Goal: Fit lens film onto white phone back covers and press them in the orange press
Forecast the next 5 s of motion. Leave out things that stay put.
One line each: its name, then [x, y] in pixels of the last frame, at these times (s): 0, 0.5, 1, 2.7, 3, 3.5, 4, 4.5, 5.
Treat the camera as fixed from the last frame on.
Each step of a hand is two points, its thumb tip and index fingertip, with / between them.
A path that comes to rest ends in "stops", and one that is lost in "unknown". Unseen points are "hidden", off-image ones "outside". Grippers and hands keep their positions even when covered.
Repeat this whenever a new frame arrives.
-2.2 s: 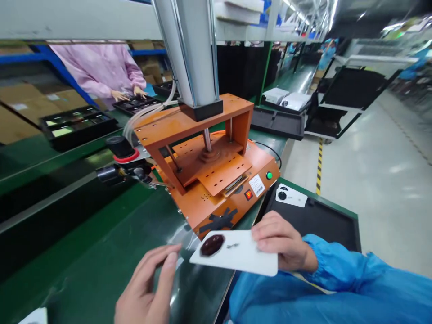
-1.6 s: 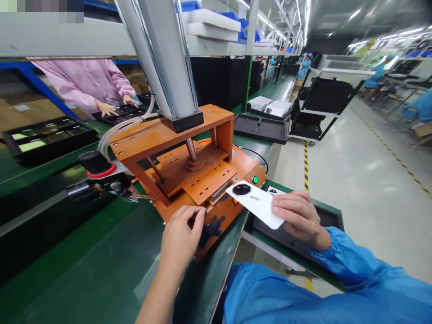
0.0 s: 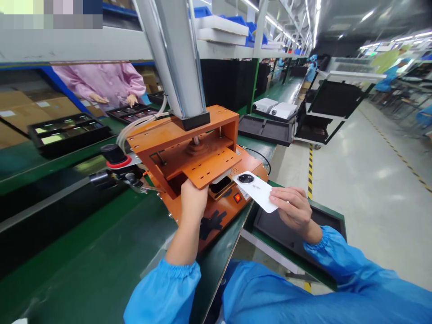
white phone back cover: [257, 191] [215, 178] [213, 180] [222, 185] stops
white phone back cover: hidden [225, 250] [230, 268] [279, 198] [273, 197] [276, 199] stops
clear plastic backing sheet: [159, 281] [159, 281] [159, 281] [159, 281] [159, 281] [152, 287] [149, 279] [127, 277] [127, 277]
left hand: [210, 177]/[208, 181] [209, 254]/[215, 260] [211, 276]/[220, 287] [188, 315]/[188, 290] outside/[176, 313] [144, 290]/[140, 279] [140, 291]/[142, 280] [119, 292]/[131, 265] outside
right hand: [276, 200]/[269, 199] [231, 181]/[220, 179] [223, 180]/[216, 183] [280, 200]/[280, 196] [273, 201]/[273, 192] [151, 287]/[147, 289] [142, 283]/[148, 279] [196, 291]/[189, 297] [197, 291]/[189, 299]

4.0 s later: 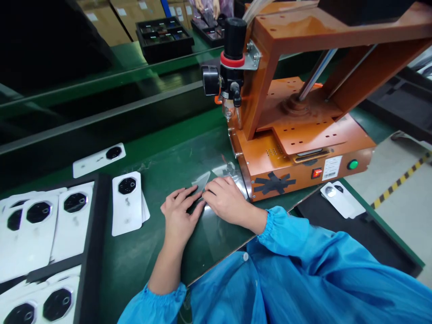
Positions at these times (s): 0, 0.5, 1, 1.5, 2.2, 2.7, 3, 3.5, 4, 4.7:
white phone back cover: [99, 159] [99, 159] [109, 154] [116, 155] [209, 218] [210, 220] [208, 219] stops
clear plastic backing sheet: [205, 196] [195, 187] stops
clear lens film: hidden hidden hidden hidden [219, 204] [202, 204] [198, 204] stops
left hand: [200, 200]/[201, 194] [189, 193]/[198, 179] [118, 152]/[113, 148] [121, 148]/[113, 145] [210, 243]/[194, 221] [222, 245]/[213, 227] stops
right hand: [204, 197]/[206, 196] [245, 231]/[240, 232] [245, 231]/[239, 232] [243, 231]/[239, 231] [225, 219]/[225, 223] [206, 187]/[206, 192] [201, 200]/[200, 204] [202, 198]/[202, 202] [201, 201]/[201, 205] [202, 197]/[203, 201]

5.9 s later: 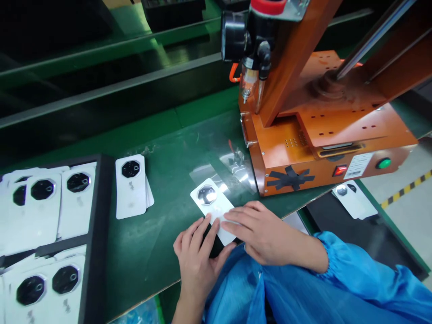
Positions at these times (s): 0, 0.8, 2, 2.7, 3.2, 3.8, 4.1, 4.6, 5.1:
white phone back cover: [337, 147] [337, 147] hidden [298, 230] [301, 203] [330, 222] [353, 209] [348, 205] [348, 205]
white phone back cover: [215, 211] hidden [336, 132] [336, 135] [340, 146] stops
clear plastic backing sheet: [204, 175] [204, 175] [204, 175] [204, 175] [204, 175] [204, 175] [204, 175] [204, 175] [212, 190]
left hand: [229, 240]/[219, 221] [306, 162]/[296, 152] unknown

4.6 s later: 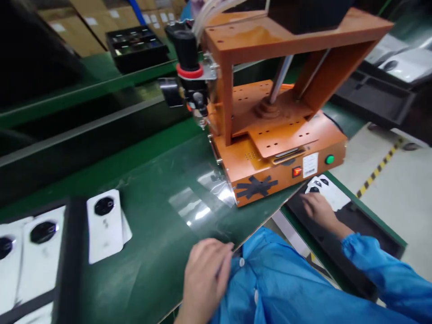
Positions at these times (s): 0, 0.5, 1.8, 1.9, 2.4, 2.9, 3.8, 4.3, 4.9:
white phone back cover: hidden hidden [100, 220] [103, 222] [121, 226] [199, 228] stops
clear plastic backing sheet: [191, 209] [187, 211] [166, 215] stops
clear lens film: hidden hidden [193, 232] [191, 231] [195, 231] [193, 210] [184, 221] stops
left hand: [227, 255]/[234, 246] [176, 204]/[172, 195] [136, 224]/[119, 208] [123, 233]/[103, 222] [115, 258]/[109, 238] [190, 253]/[195, 229] [212, 251]/[202, 235] stops
right hand: [305, 202]/[302, 197] [183, 219]/[181, 217] [207, 230]/[202, 232] [206, 230]/[202, 233] [211, 228]/[208, 230] [201, 213]/[202, 216] [186, 215]/[188, 218] [188, 211]/[190, 215] [188, 210]/[191, 214]

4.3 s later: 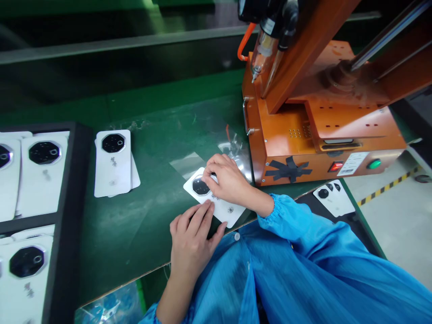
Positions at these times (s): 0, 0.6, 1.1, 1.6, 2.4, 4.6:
white phone back cover: [338, 141] [338, 141] [338, 141] [338, 141] [338, 141] [325, 232]
white phone back cover: [214, 197] [213, 197] [214, 197] [242, 216] outside [358, 125]
left hand: [220, 222]/[215, 205] [219, 222]/[216, 205] [211, 223]/[215, 206] [196, 186]/[201, 171] [313, 155]/[304, 154] [290, 228]/[282, 242]
right hand: [204, 177]/[206, 181] [205, 175]/[206, 180] [237, 238]/[226, 212] [263, 242]/[252, 235] outside [361, 135]/[340, 129]

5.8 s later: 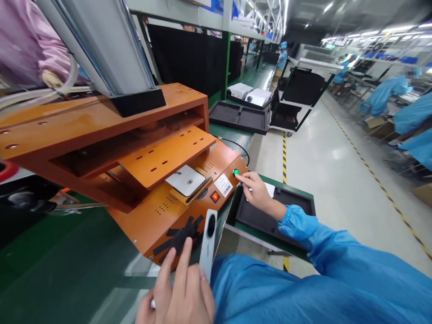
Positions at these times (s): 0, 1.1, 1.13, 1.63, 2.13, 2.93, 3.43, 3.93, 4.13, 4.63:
white phone back cover: [208, 245] [252, 192] [252, 193] [235, 214] stops
clear plastic backing sheet: [122, 311] [122, 311] [122, 311] [122, 311] outside outside hidden hidden hidden hidden
left hand: [201, 275]/[204, 272] outside/[168, 318] outside/[151, 322] outside outside outside unknown
right hand: [244, 189]/[237, 179] [257, 192]/[256, 184] [256, 192]/[255, 184] [191, 317]/outside outside outside outside outside outside outside

